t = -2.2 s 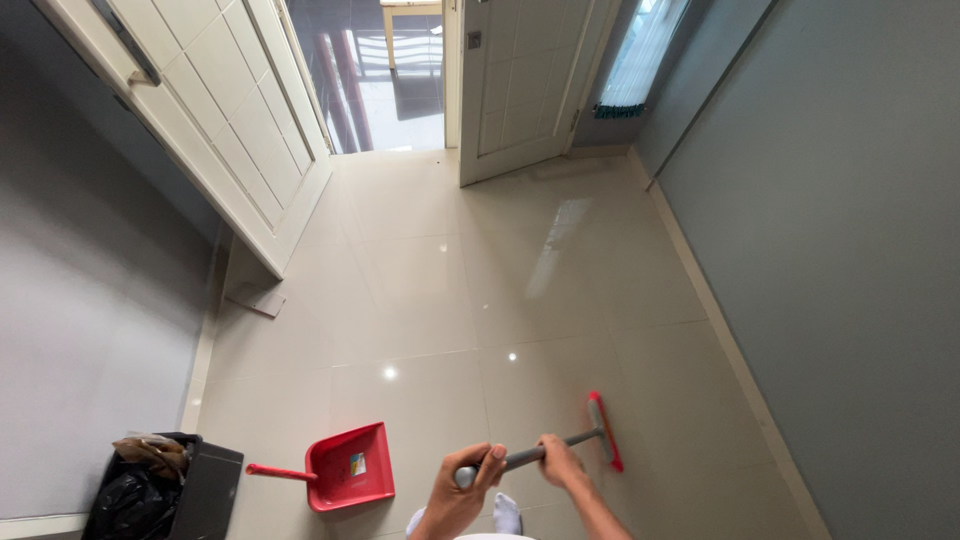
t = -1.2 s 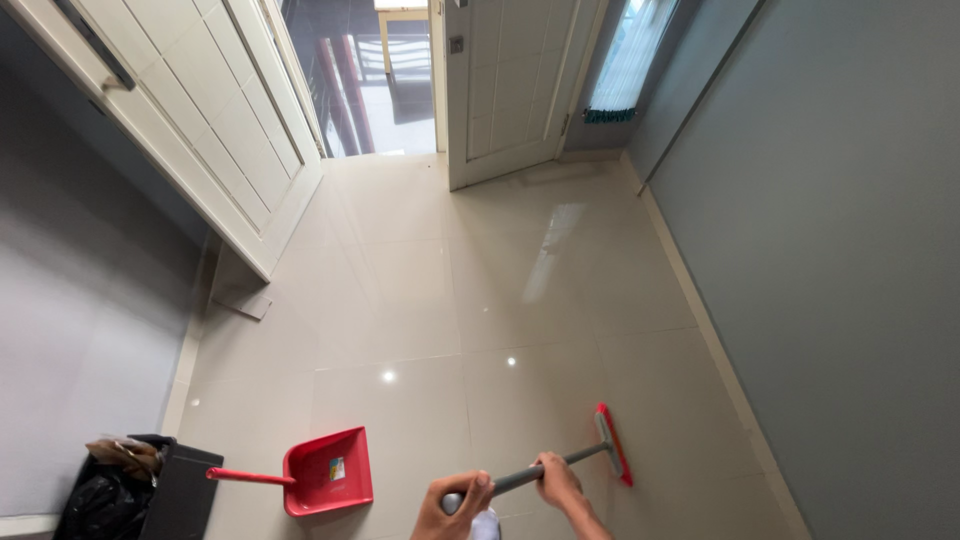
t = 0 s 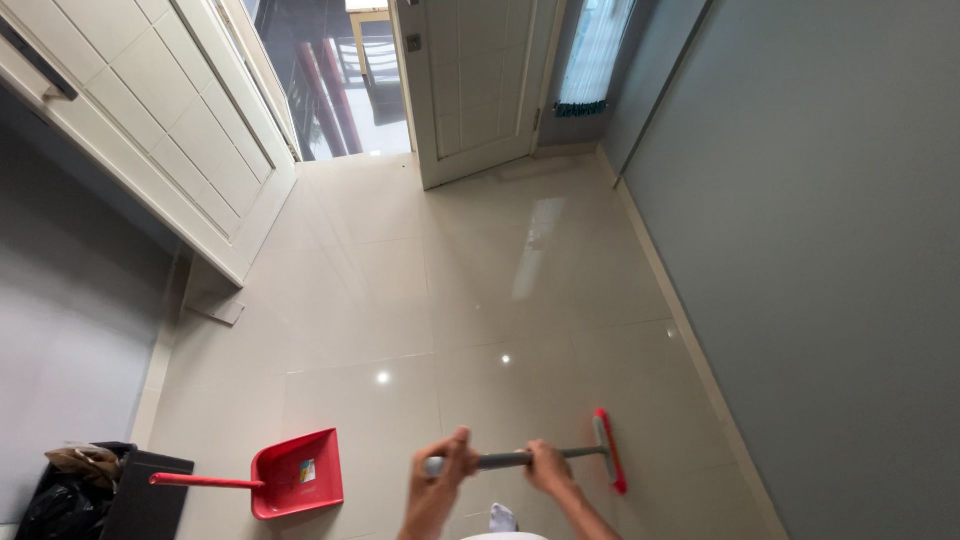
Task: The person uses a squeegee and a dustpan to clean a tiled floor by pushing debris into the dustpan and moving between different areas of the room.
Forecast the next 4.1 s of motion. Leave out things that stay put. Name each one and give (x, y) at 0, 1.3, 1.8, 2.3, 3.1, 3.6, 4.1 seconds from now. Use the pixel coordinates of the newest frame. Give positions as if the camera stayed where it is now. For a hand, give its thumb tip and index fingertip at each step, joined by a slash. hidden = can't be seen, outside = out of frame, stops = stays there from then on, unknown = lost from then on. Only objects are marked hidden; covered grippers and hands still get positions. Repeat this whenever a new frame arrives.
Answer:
red squeegee broom with gray handle: (555, 455) (458, 476) (598, 452) (585, 491) (643, 485) (634, 520) (701, 539)
left hand: (466, 440)/(475, 467) (394, 456)/(383, 459) (485, 439)/(493, 468) (522, 479)/(520, 526) (583, 482)/(582, 526) (559, 512)/outside outside
right hand: (518, 453)/(527, 457) (441, 480)/(450, 481) (552, 457)/(552, 460) (544, 483)/(559, 497) (584, 472)/(593, 482) (563, 508)/(577, 522) (627, 526)/(644, 538)

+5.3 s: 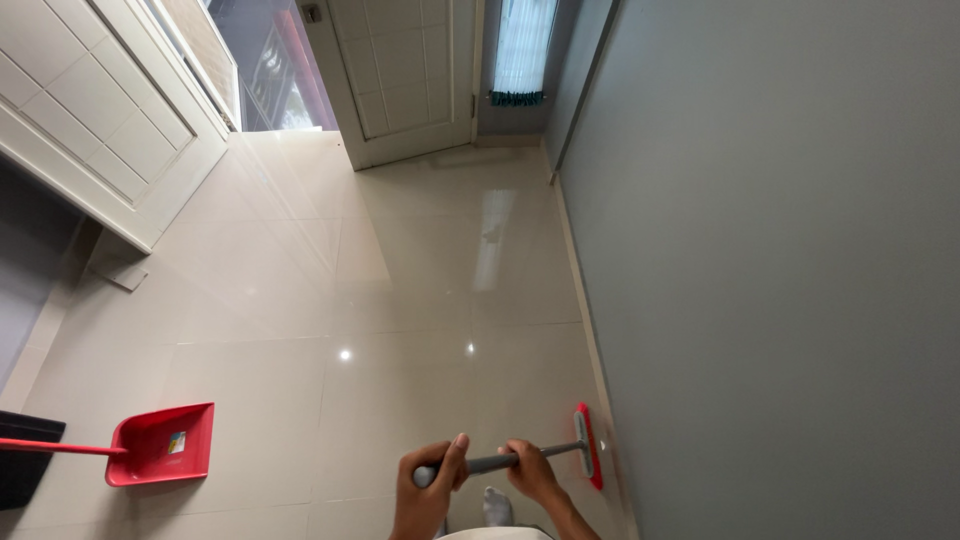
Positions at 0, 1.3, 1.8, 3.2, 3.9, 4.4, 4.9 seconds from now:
red squeegee broom with gray handle: (540, 453) (484, 471) (545, 468) (542, 438) (481, 396) (490, 384) (432, 370)
left hand: (463, 436)/(456, 479) (420, 454)/(420, 506) (465, 469)/(458, 512) (453, 424)/(452, 465) (420, 346)/(415, 388) (378, 336)/(383, 374) (367, 326)/(365, 362)
right hand: (500, 448)/(511, 462) (457, 464)/(473, 475) (501, 461)/(515, 475) (498, 434)/(513, 449) (468, 405)/(467, 409) (469, 399)/(471, 404) (421, 382)/(431, 393)

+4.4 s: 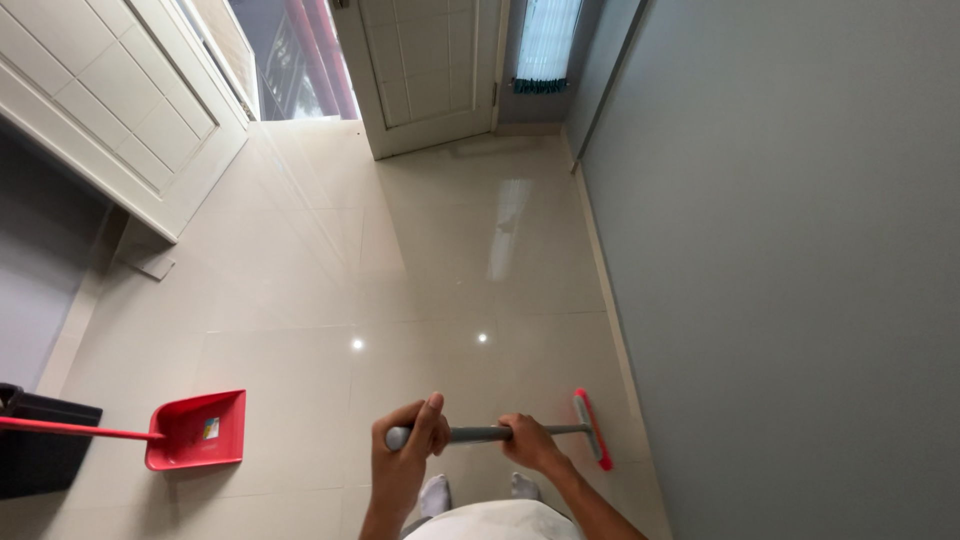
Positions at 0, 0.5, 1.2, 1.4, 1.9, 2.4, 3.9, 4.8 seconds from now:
red squeegee broom with gray handle: (540, 430) (475, 412) (499, 381) (470, 383) (421, 370) (428, 364) (378, 351) (286, 336)
left hand: (435, 396)/(441, 439) (418, 379)/(417, 420) (430, 363)/(415, 397) (389, 350)/(377, 386) (308, 323)/(304, 358) (340, 324)/(344, 356) (264, 319)/(261, 348) (168, 281)/(162, 317)
right hand: (505, 434)/(507, 439) (454, 414)/(465, 426) (474, 391)/(486, 402) (447, 394)/(459, 404) (405, 386)/(413, 395) (414, 379)/(423, 384) (379, 373)/(383, 374) (300, 354)/(310, 362)

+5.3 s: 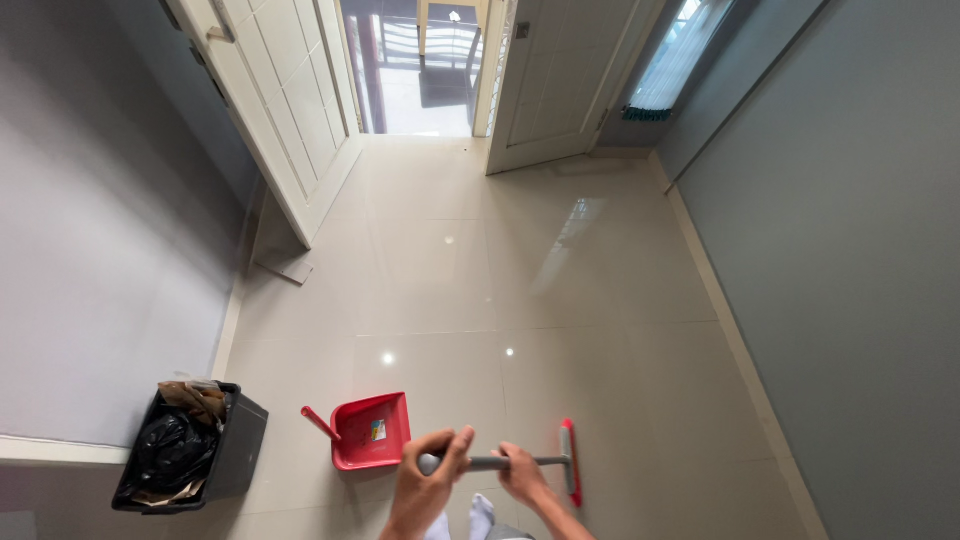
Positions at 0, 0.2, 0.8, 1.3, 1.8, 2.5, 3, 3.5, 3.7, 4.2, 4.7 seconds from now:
red squeegee broom with gray handle: (522, 462) (458, 453) (502, 445) (367, 442) (434, 414) (379, 407) (258, 421) (339, 427) (307, 429) (313, 412) (288, 425)
left hand: (467, 433)/(460, 467) (401, 418)/(393, 461) (430, 438)/(416, 473) (276, 439)/(268, 487) (354, 395)/(351, 427) (284, 397)/(279, 435) (155, 413)/(153, 458) (229, 423)/(230, 460) (200, 421)/(204, 456) (178, 415)/(178, 460) (184, 417)/(184, 459)
right hand: (491, 449)/(503, 459) (436, 444)/(450, 457) (475, 442)/(488, 450) (355, 443)/(369, 452) (421, 418)/(433, 426) (373, 419)/(383, 424) (273, 422)/(289, 431) (341, 435)/(353, 440) (310, 434)/(323, 440) (311, 425)/(327, 431) (289, 432)/(303, 439)

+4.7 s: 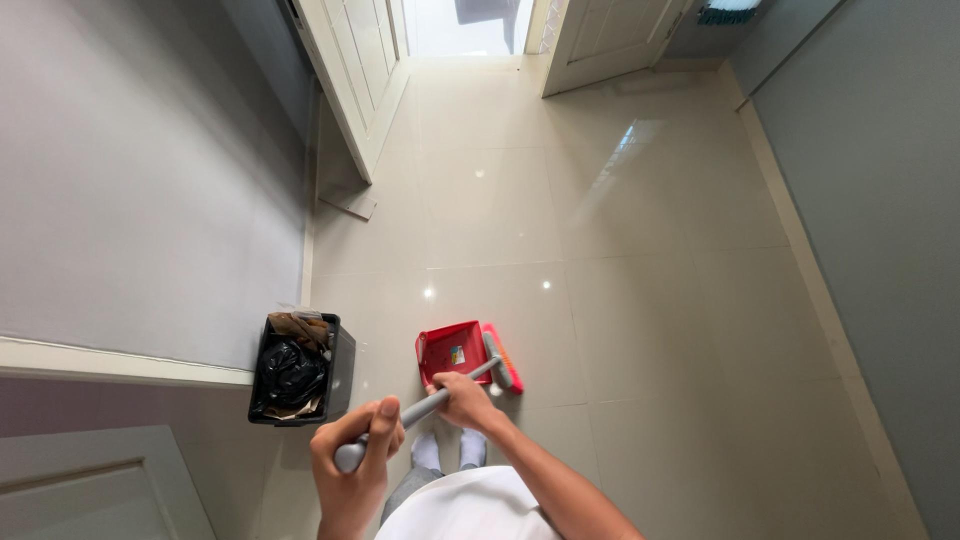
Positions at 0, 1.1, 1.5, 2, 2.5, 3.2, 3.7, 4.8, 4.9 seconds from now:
red squeegee broom with gray handle: (450, 391) (486, 409) (589, 387) (617, 392) (600, 409) (737, 385) (701, 408) (678, 398) (680, 390)
left hand: (390, 402)/(391, 442) (456, 417)/(439, 458) (541, 393)/(533, 426) (566, 397)/(572, 415) (571, 414)/(557, 451) (703, 385)/(698, 406) (700, 421)/(687, 451) (665, 396)/(670, 435) (669, 387)/(667, 430)
right hand: (429, 388)/(442, 395) (456, 398)/(478, 412) (544, 379)/(556, 386) (572, 384)/(580, 390) (552, 409)/(560, 408) (684, 384)/(686, 376) (640, 400)/(651, 407) (619, 401)/(636, 405) (618, 394)/(630, 398)

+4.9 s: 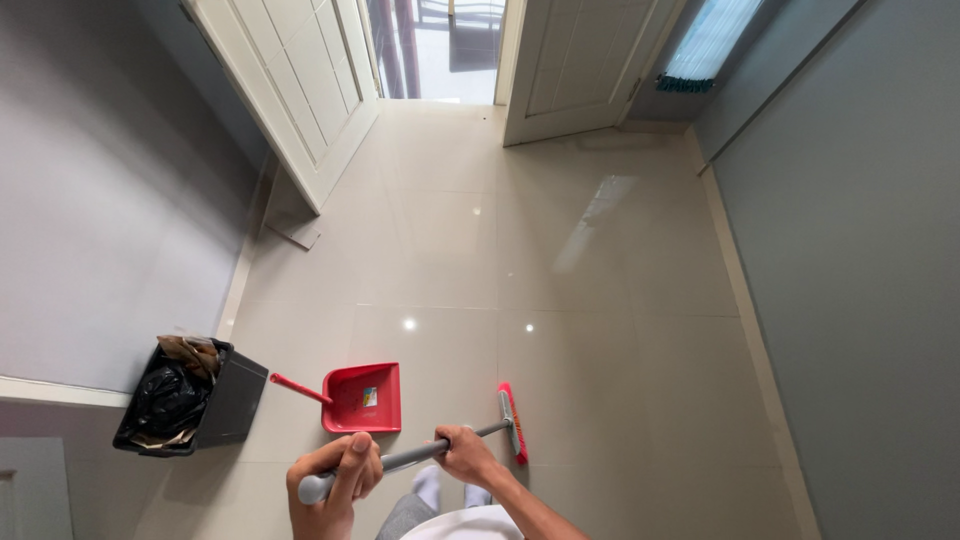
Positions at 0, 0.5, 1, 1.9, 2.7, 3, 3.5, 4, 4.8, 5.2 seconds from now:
red squeegee broom with gray handle: (453, 441) (492, 424) (370, 422) (281, 448) (268, 447) (284, 424) (347, 402) (349, 410) (393, 422) (489, 416)
left hand: (363, 432)/(363, 479) (413, 423)/(405, 454) (264, 410)/(259, 455) (169, 460)/(161, 502) (146, 453)/(145, 488) (140, 414)/(134, 458) (238, 399)/(255, 407) (221, 410)/(226, 448) (287, 417)/(285, 454) (385, 403)/(375, 441)
right hand: (426, 444)/(443, 449) (477, 423)/(488, 429) (365, 423)/(382, 430) (293, 442)/(308, 450) (283, 442)/(299, 450) (300, 422)/(318, 431) (357, 402)/(367, 409) (349, 414)/(365, 422) (383, 424)/(396, 432) (476, 424)/(480, 422)

